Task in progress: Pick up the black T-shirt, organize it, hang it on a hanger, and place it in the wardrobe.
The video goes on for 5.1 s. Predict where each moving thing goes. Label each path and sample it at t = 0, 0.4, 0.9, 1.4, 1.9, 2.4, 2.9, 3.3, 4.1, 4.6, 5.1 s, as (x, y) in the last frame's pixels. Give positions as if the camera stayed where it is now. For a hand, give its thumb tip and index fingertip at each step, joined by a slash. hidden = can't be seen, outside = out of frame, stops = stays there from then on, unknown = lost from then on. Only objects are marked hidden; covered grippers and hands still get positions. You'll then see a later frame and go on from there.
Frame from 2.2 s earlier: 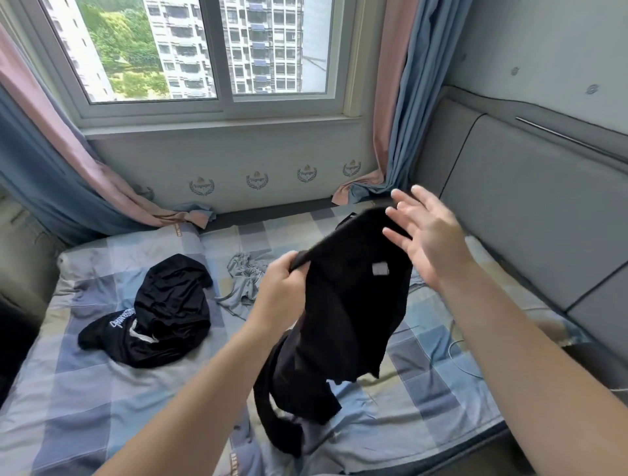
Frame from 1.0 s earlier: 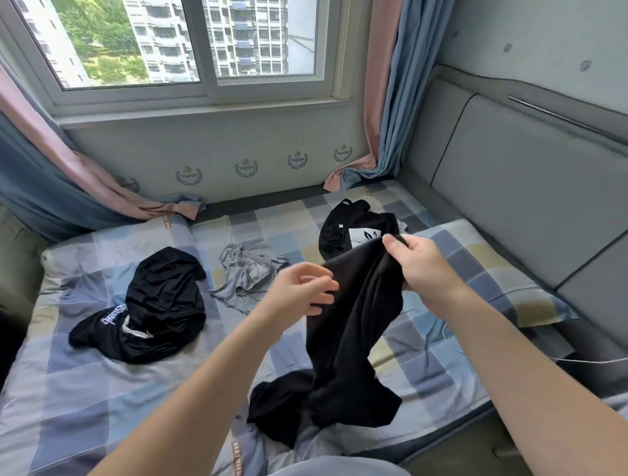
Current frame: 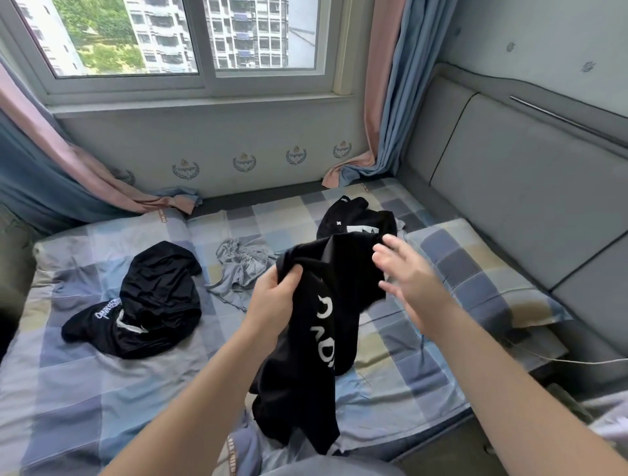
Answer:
black T-shirt with small white chest letters: (316, 329) (291, 326) (334, 368) (337, 356) (325, 336) (341, 349) (365, 357) (380, 368) (390, 401) outside hidden
left hand: (298, 266)/(310, 268) (292, 230)/(305, 233) (343, 327)/(330, 288) (310, 277)/(319, 273) (267, 252)/(284, 253) (244, 255)/(259, 259) (278, 287)/(272, 277) (379, 317)/(381, 283) (327, 320)/(356, 314) outside unknown
right hand: (374, 254)/(376, 237) (302, 347)/(310, 336) (340, 269)/(343, 295) (362, 284)/(363, 260) (364, 304)/(358, 310) (402, 279)/(409, 291) (413, 242)/(395, 264) (390, 284)/(373, 276) (528, 417)/(513, 401) outside unknown

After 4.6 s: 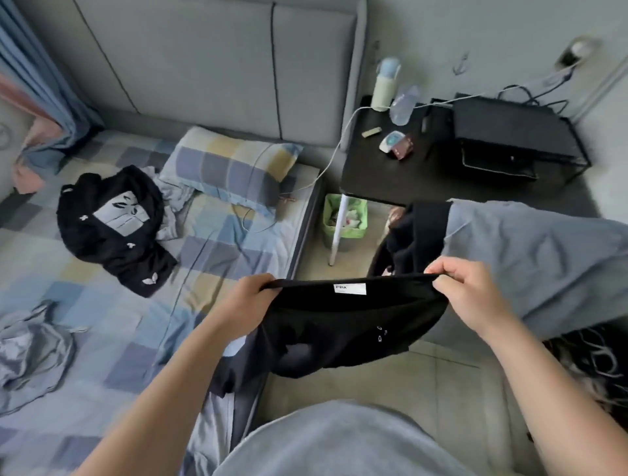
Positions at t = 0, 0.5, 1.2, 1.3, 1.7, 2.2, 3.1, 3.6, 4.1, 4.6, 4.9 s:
black T-shirt with small white chest letters: (339, 329) (615, 372) outside outside hidden hidden hidden hidden outside outside outside
left hand: (275, 287)/(280, 301) (549, 290)/(552, 310) outside outside unknown
right hand: (435, 284)/(422, 287) outside outside unknown

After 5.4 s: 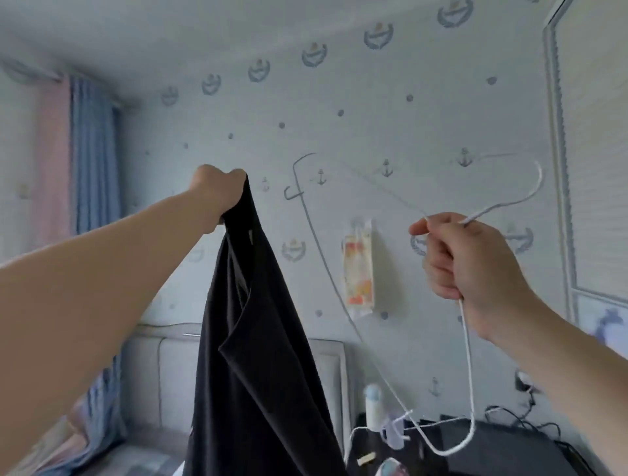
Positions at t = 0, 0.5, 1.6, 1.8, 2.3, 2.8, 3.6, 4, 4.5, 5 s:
black T-shirt with small white chest letters: (260, 363) outside outside outside outside outside outside outside outside outside
white wire hanger: (402, 280) (98, 428) outside outside outside outside outside outside outside outside
left hand: (234, 178)/(229, 186) (9, 332)/outside outside outside outside outside outside outside outside outside
right hand: (432, 227)/(417, 236) (148, 383)/(122, 401) outside outside outside outside outside outside outside outside

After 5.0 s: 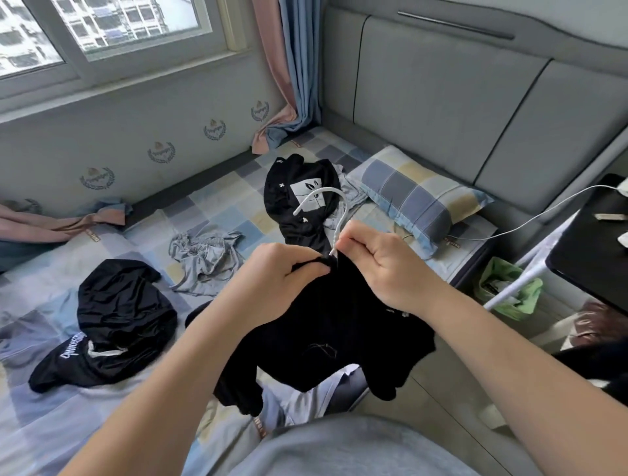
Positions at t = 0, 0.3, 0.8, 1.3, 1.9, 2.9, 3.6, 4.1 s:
black T-shirt with small white chest letters: (324, 334) (354, 312) (354, 314) (337, 310) (338, 319) (313, 302) (411, 300) outside
white wire hanger: (336, 250) (399, 234) (400, 226) (393, 251) (378, 242) (302, 220) (448, 216) outside
left hand: (325, 265)/(325, 278) (275, 244)/(285, 248) (280, 248)/(287, 237) (213, 223)/(238, 212) (235, 232)/(253, 216) (212, 229)/(224, 224) (336, 201)/(350, 199) outside
right hand: (334, 242)/(342, 258) (388, 214)/(386, 225) (390, 203)/(394, 232) (382, 250)/(383, 269) (368, 237)/(374, 260) (424, 240)/(422, 241) (554, 296)/(559, 289) outside

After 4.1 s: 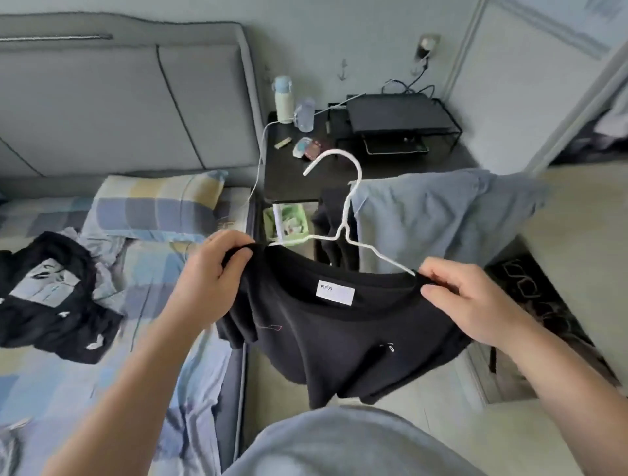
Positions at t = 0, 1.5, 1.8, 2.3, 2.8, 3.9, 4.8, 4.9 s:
black T-shirt with small white chest letters: (339, 334) outside outside outside outside outside outside outside
white wire hanger: (341, 245) outside outside outside hidden hidden outside outside
left hand: (244, 252)/(256, 252) outside outside outside outside outside outside outside
right hand: (423, 288)/(440, 297) outside outside outside unknown

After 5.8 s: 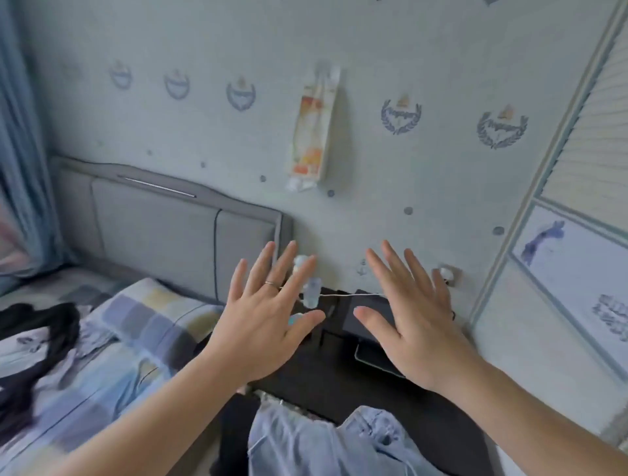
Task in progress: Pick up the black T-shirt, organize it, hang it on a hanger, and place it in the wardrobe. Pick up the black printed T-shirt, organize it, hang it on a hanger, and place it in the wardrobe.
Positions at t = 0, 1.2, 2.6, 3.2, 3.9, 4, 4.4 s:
black T-shirt with white leaf print: (29, 358) (29, 358) (29, 358) outside outside outside outside
left hand: (320, 306)/(311, 253) outside (23, 392)/(20, 380) (29, 371)/(31, 369) outside outside outside
right hand: (362, 302)/(369, 246) outside/(10, 345) (41, 373)/(42, 357) (55, 361)/(48, 355) (25, 408)/(36, 404) (20, 420)/(33, 416) (30, 391)/(31, 385)

